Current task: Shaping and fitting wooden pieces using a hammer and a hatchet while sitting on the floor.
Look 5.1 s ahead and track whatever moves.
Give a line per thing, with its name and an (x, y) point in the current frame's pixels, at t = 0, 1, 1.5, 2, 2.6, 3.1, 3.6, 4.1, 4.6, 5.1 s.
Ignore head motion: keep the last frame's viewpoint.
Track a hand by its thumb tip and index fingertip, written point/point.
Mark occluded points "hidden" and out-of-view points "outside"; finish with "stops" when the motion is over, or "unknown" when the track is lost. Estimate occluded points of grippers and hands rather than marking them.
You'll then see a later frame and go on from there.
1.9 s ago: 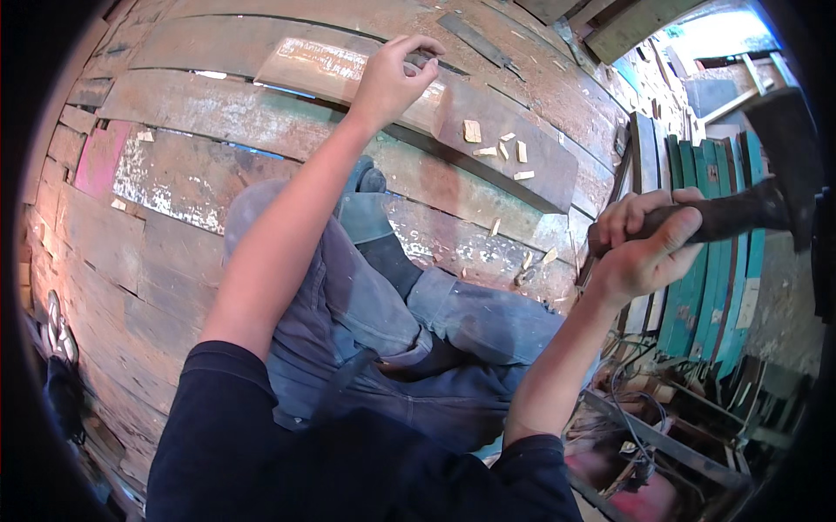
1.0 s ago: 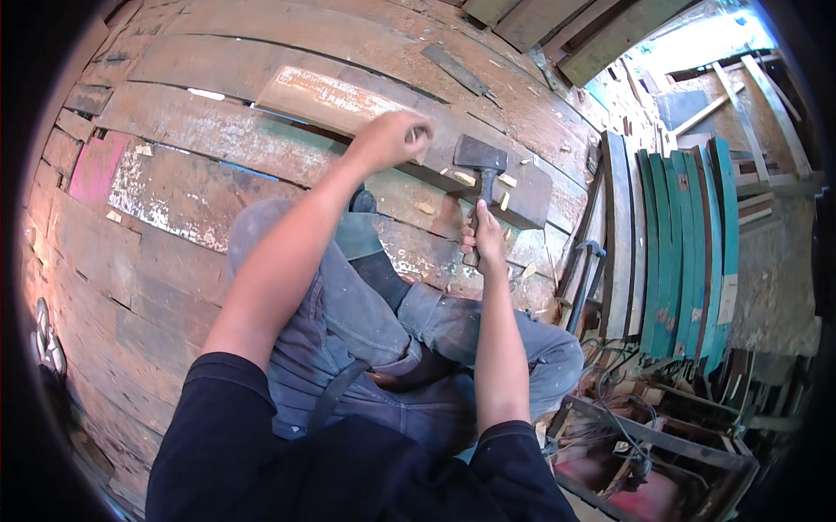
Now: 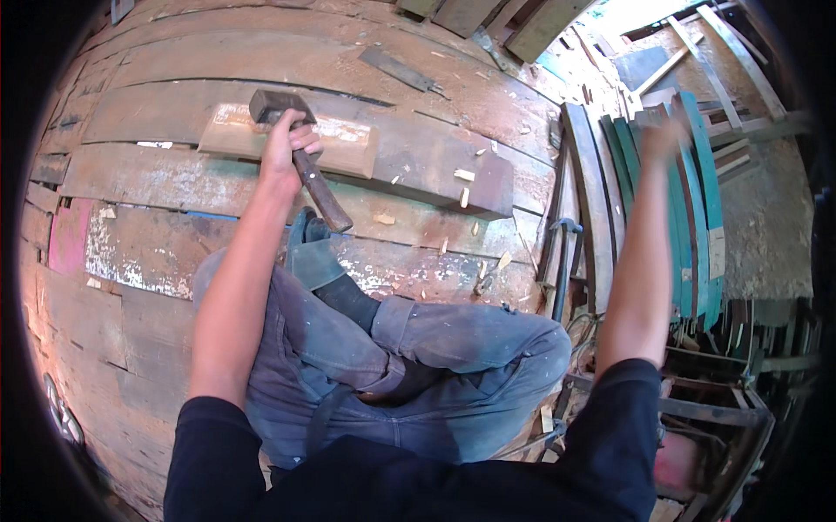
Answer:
hatchet with dark wooden handle: (297, 147) (285, 153) (284, 156) (285, 158) (309, 151) (305, 159) (299, 153) (304, 154) (310, 160) (306, 161)
left hand: (291, 116)/(284, 129) (304, 112)/(309, 120) (303, 117)/(307, 126) (310, 122)/(306, 132) (322, 122)/(312, 133) (329, 128)/(318, 140) (322, 123)/(311, 135) (328, 125)/(316, 138) (335, 131)/(323, 143) (331, 133)/(317, 145)
right hand: (612, 117)/(622, 124) (503, 193)/(482, 188) (521, 273)/(516, 234) (478, 262)/(484, 253) (655, 178)/(653, 185) (436, 258)/(435, 244) (586, 154)/(599, 129) (460, 246)/(460, 229) (571, 149)/(585, 113) (463, 180)/(464, 151)

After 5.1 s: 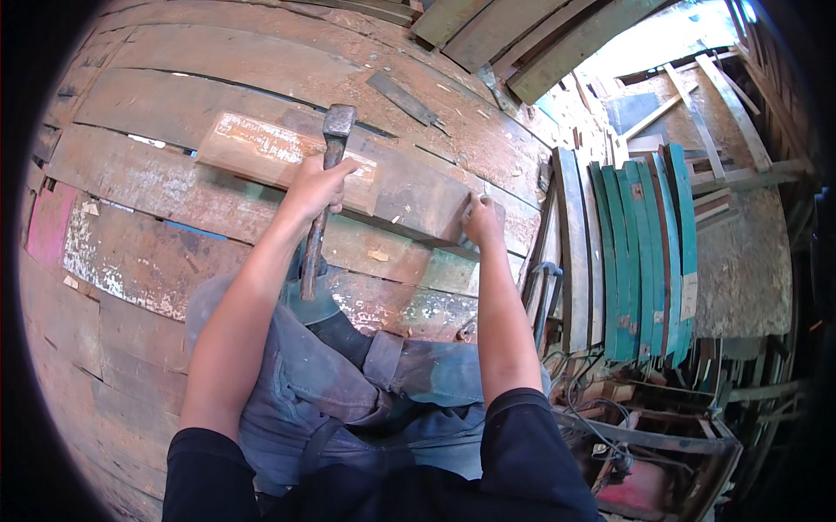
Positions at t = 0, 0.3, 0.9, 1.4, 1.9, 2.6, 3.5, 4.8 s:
hatchet with dark wooden handle: (327, 187) (335, 184) (323, 187) (327, 184) (330, 187) (397, 237) (440, 359) (418, 280)
left hand: (356, 161)/(340, 172) (361, 162)/(347, 170) (349, 161)/(338, 170) (355, 155)/(346, 166) (356, 166)/(344, 176) (406, 240)/(398, 235) (435, 365)/(457, 352) (370, 270)/(390, 258)
right hand: (469, 218)/(474, 189) (437, 238)/(420, 209) (441, 236)/(446, 213) (391, 281)/(379, 264) (486, 312)/(506, 270) (346, 335)/(346, 297) (370, 338)/(370, 317) (394, 278)/(391, 281)

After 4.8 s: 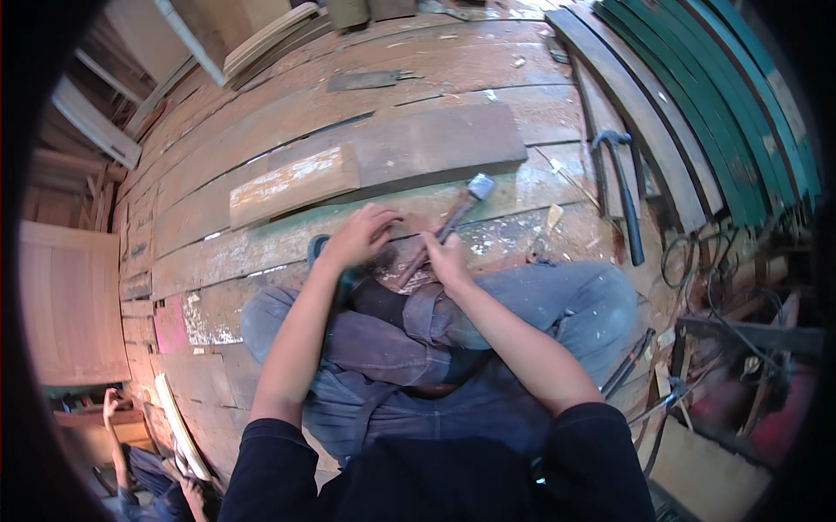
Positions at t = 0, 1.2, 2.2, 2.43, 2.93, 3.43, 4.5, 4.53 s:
hatchet with dark wooden handle: (451, 223) (423, 221) stops
short wooden board with flaking white paint: (293, 185) (295, 183) (305, 183) (284, 177) (272, 155) (312, 182) (360, 169) (359, 172)
narrow flat wooden strip: hidden hidden hidden hidden (537, 513) outside (629, 471) (635, 463)
left hand: (388, 236)/(401, 218) (284, 214)/(290, 156) (290, 212)/(290, 161) (275, 202)/(276, 157) (271, 191)/(261, 145) (298, 210)/(300, 168) (361, 207)/(350, 145) (364, 208)/(353, 147)
right hand: (424, 233)/(427, 237) (576, 415)/(586, 408) (526, 475)/(524, 478) (536, 467)/(534, 463) (525, 479)/(521, 483) (553, 516)/(565, 516) (628, 473)/(637, 467) (636, 468)/(647, 461)

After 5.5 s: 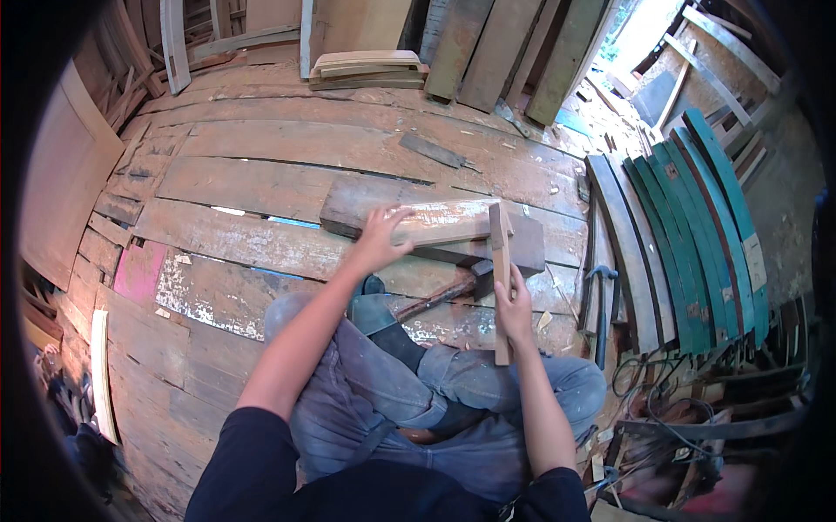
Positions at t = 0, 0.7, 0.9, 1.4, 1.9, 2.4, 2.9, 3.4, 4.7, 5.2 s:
narrow flat wooden strip: (502, 281) (457, 283) (433, 289) (457, 277) (441, 279) (478, 261) (481, 262) (430, 270) (482, 267) (498, 255)
left hand: (415, 246)/(410, 210) (441, 302)/(442, 298) (422, 310)/(417, 297) (436, 301)/(438, 297) (443, 309)/(441, 302) (463, 301)/(463, 289) (462, 306)/(470, 290) (472, 321)/(478, 310) (465, 307)/(475, 307) (469, 307)/(478, 308)
right hand: (496, 287)/(513, 262) (444, 287)/(458, 261) (424, 297)/(433, 265) (444, 278)/(458, 257) (433, 287)/(443, 258) (473, 286)/(487, 254) (473, 288)/(492, 270) (446, 301)/(447, 271) (480, 280)/(500, 252) (490, 270)/(501, 244)

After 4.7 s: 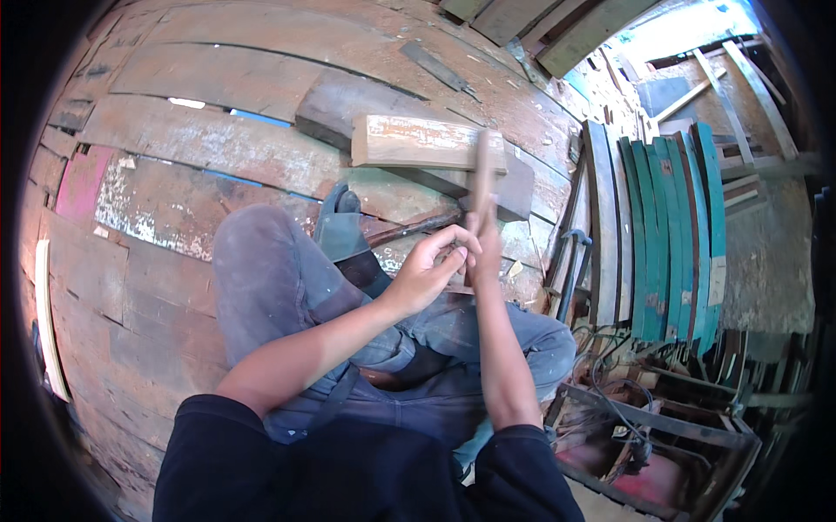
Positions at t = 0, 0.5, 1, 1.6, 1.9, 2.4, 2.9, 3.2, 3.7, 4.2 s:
narrow flat wooden strip: (481, 206) (502, 197) (460, 190) (435, 182) (401, 196) (503, 181) (449, 183) (437, 188) (505, 187) (443, 175)
right hand: (467, 218)/(494, 193) (482, 210)/(498, 185) (461, 216)/(477, 188) (442, 215)/(452, 181) (431, 229)/(431, 196) (497, 195)/(512, 180) (476, 210)/(480, 189) (460, 217)/(474, 195) (496, 196)/(516, 178) (441, 206)/(457, 178)

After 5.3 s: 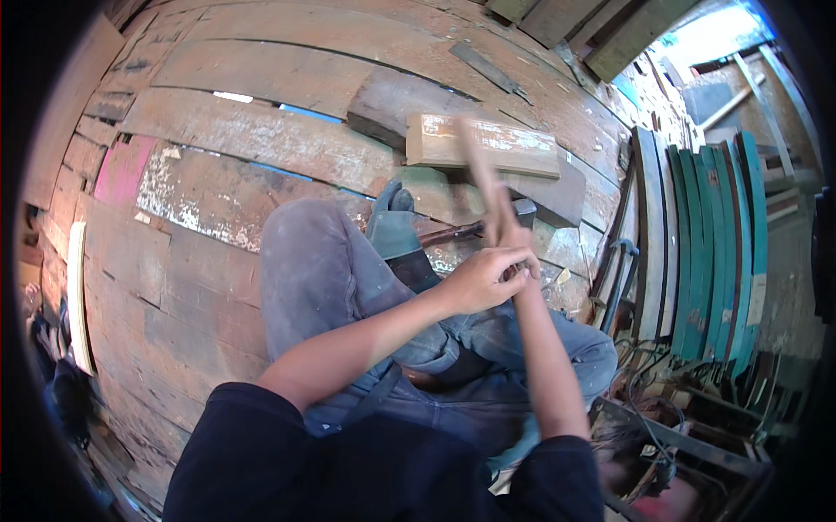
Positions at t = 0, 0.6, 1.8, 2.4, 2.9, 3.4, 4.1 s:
narrow flat wooden strip: (490, 189) (511, 193) (470, 211) (462, 206) (464, 211) (448, 216) (437, 198)
left hand: (527, 277)/(531, 273) (511, 302)/(517, 297) (476, 222)/(482, 220) (441, 205)/(444, 208) (452, 207)/(459, 206) (461, 202)/(458, 196) (460, 193)/(455, 192)
right hand: (489, 220)/(503, 188) (524, 214)/(548, 192) (468, 248)/(490, 222) (461, 243)/(479, 226) (468, 255)/(488, 234) (469, 261)/(487, 244) (489, 256)/(512, 227)

